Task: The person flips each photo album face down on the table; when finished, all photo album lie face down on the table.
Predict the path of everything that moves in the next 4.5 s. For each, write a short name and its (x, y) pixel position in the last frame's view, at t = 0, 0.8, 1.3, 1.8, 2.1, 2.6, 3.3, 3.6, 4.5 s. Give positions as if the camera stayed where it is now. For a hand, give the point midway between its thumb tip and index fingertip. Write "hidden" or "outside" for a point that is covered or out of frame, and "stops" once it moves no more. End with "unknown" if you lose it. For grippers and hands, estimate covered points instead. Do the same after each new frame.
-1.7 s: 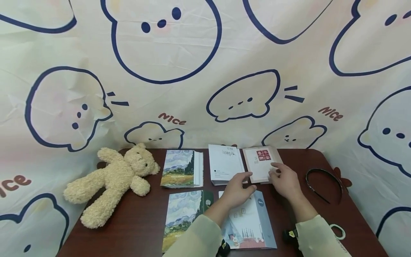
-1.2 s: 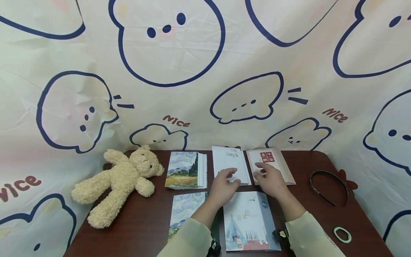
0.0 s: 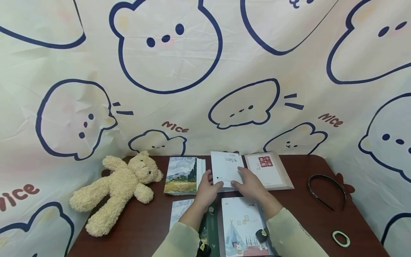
white photo album with small dark lettering: (228, 170) (227, 170) (224, 170) (221, 168) (219, 168) (215, 167) (211, 166) stops
left hand: (211, 176) (212, 178) (208, 178) (206, 175) (204, 174) (202, 171) (201, 167) (202, 166) (205, 166)

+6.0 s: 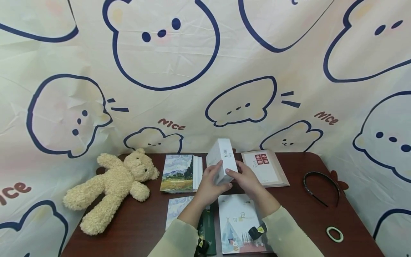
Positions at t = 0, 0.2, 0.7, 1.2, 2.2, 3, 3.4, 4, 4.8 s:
white photo album with small dark lettering: (222, 161) (223, 162) (226, 165) (227, 167) stops
left hand: (222, 172) (222, 174) (221, 179) (220, 181) (217, 180) (216, 177) (203, 174) (188, 174) (170, 176)
right hand: (224, 165) (226, 166) (234, 168) (238, 171) (238, 175) (235, 176) (227, 172) (210, 174) (194, 177)

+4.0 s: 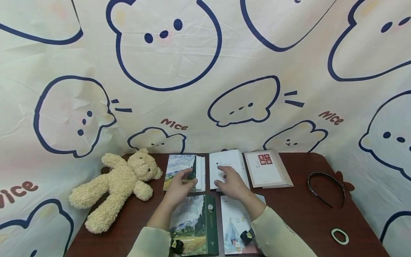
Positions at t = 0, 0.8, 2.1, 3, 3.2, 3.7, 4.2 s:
small green photo album with landscape painting: (184, 173) (184, 173) (181, 173) (175, 168) (175, 167) (175, 165) (177, 164)
left hand: (190, 174) (172, 176) (163, 176) (159, 169) (160, 168) (163, 167) (168, 166)
right hand: (212, 174) (197, 177) (184, 183) (178, 181) (178, 180) (176, 179) (176, 177)

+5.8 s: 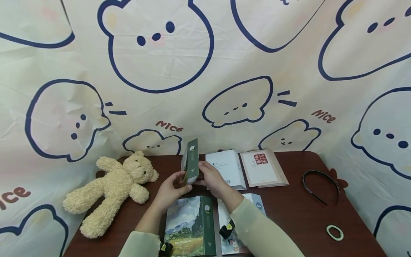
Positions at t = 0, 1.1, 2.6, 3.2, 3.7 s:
small green photo album with landscape painting: (190, 163) (189, 169) (184, 172) stops
left hand: (184, 179) (182, 184) (176, 184) (172, 182) (175, 189)
right hand: (193, 163) (197, 170) (193, 177) (218, 181) (244, 189)

